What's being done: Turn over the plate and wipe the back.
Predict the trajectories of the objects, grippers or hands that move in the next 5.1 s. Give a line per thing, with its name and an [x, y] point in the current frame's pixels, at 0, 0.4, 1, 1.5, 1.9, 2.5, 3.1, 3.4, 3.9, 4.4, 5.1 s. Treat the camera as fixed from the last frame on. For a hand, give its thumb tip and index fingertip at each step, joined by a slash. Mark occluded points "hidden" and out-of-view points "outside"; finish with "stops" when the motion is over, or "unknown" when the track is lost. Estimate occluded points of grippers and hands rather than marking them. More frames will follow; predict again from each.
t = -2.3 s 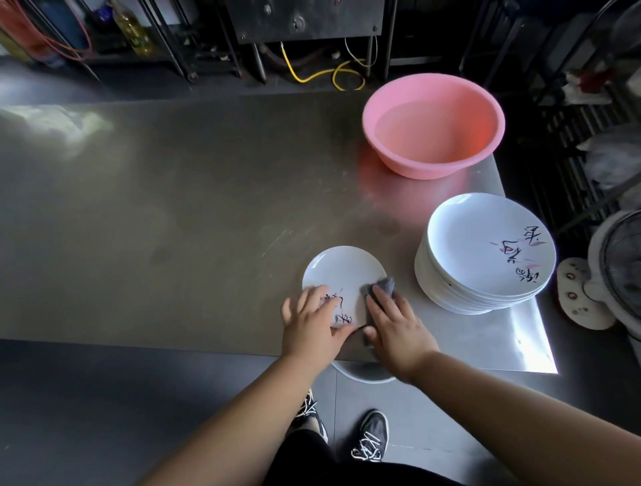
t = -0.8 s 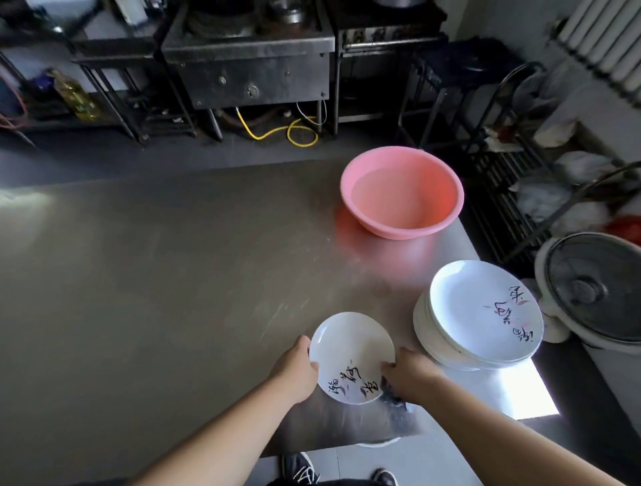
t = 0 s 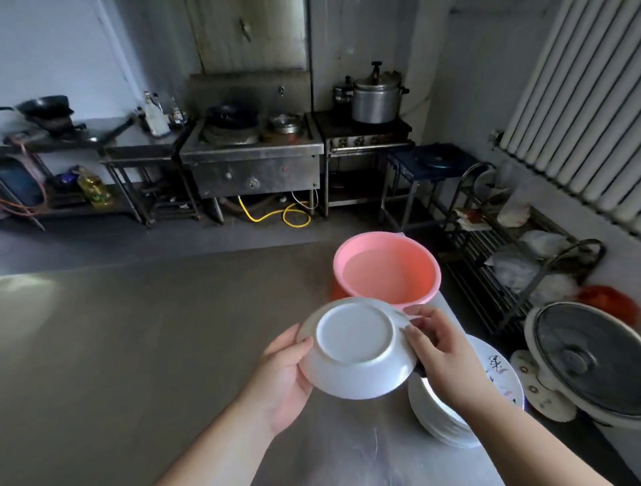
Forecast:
white plate with black calligraphy: [356, 347] [339, 323] [328, 305] [329, 294] [331, 287] [350, 304] [391, 329] [393, 342] [428, 370] [428, 376] [394, 379]
gray cloth: [420, 367] [380, 287] [344, 266] [357, 283] [378, 296] [405, 293] [447, 299] [453, 341] [484, 349] [480, 360] [439, 381]
left hand: [316, 342]/[325, 322] [312, 328]/[314, 297] [314, 313]/[316, 282] [305, 307]/[307, 271] [302, 302]/[300, 265] [320, 320]/[318, 278] [346, 316]/[349, 280] [363, 345]/[351, 302] [411, 386]/[386, 325] [398, 388]/[387, 345] [385, 404]/[363, 358]
right hand: [405, 326]/[400, 322] [392, 274]/[376, 262] [320, 323]/[339, 253] [334, 331]/[358, 264] [367, 317]/[387, 261] [395, 301]/[402, 254] [437, 279]/[422, 251] [439, 371]/[447, 305] [476, 322]/[459, 312] [477, 363]/[470, 315] [437, 411]/[432, 354]

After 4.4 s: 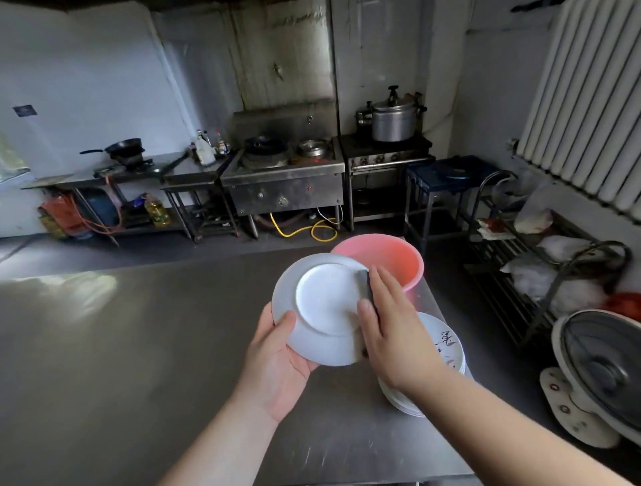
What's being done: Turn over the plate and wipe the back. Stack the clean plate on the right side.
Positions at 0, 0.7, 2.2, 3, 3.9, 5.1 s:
white plate with black calligraphy: [327, 309] [309, 314] [283, 362] [416, 340] [417, 347] [418, 341]
gray cloth: [368, 299] [343, 318] [324, 408] stops
stack of white plates: [438, 353] [438, 353] [438, 353] [438, 353] [438, 353] [419, 343]
left hand: [298, 311]/[301, 287] [296, 328]/[289, 300] [256, 363]/[268, 344] [377, 330]/[384, 329] [386, 344]/[380, 332] [399, 360]/[385, 344]
right hand: [362, 298]/[370, 270] [329, 332]/[347, 303] [332, 353]/[339, 378] [450, 326]/[459, 328] [454, 341]/[456, 337] [466, 335]/[453, 342]

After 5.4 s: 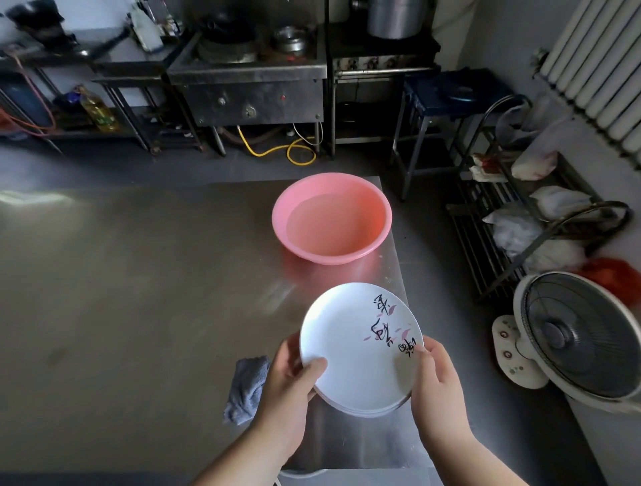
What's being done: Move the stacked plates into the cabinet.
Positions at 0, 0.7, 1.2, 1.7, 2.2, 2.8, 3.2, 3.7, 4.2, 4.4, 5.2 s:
white plate with black calligraphy: [361, 346] hidden hidden hidden hidden hidden hidden outside outside outside outside
stack of white plates: [361, 350] [207, 482] outside hidden outside hidden hidden outside outside outside outside
left hand: [329, 372]/[317, 336] outside/[186, 433] outside outside outside outside outside outside outside outside outside
right hand: [421, 348]/[405, 340] [296, 424]/[287, 393] outside outside outside outside outside outside outside outside outside/[3, 405]

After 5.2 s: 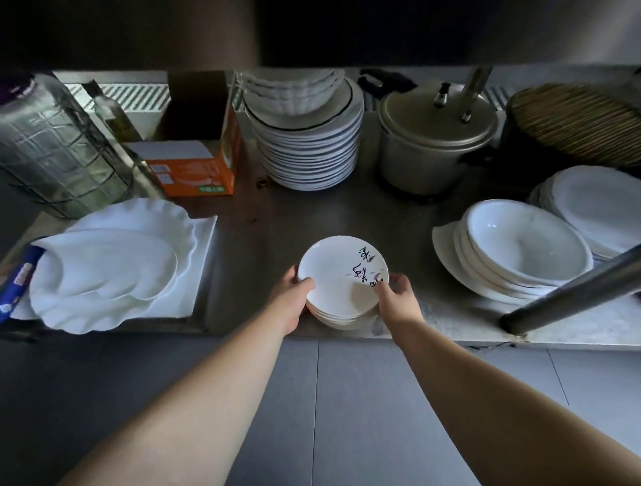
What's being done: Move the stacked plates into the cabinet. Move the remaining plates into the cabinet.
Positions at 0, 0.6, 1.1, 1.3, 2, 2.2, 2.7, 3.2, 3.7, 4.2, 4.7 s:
left hand: [314, 288]/[316, 270] [318, 298]/[302, 289] unknown
right hand: [377, 274]/[380, 278] [384, 288]/[393, 282] unknown

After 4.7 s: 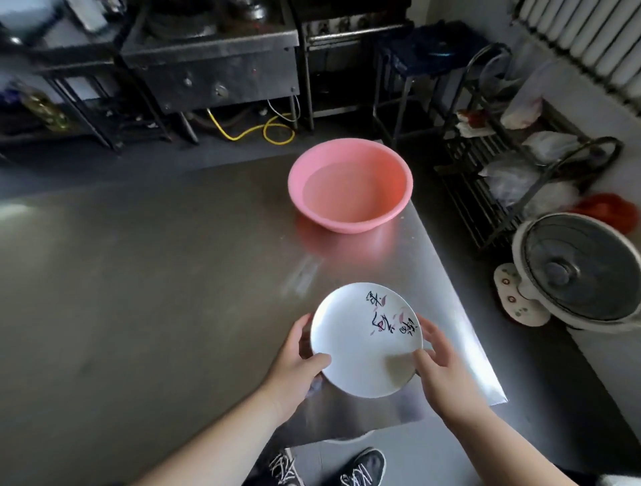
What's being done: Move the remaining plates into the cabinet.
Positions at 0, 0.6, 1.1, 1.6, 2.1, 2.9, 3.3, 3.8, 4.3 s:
stack of white plates: [367, 340] outside outside outside outside outside outside outside outside
left hand: [326, 363]/[319, 316] outside outside outside outside outside outside outside outside
right hand: [415, 355]/[407, 319] outside/[80, 481] outside outside outside outside outside outside outside/[2, 418]

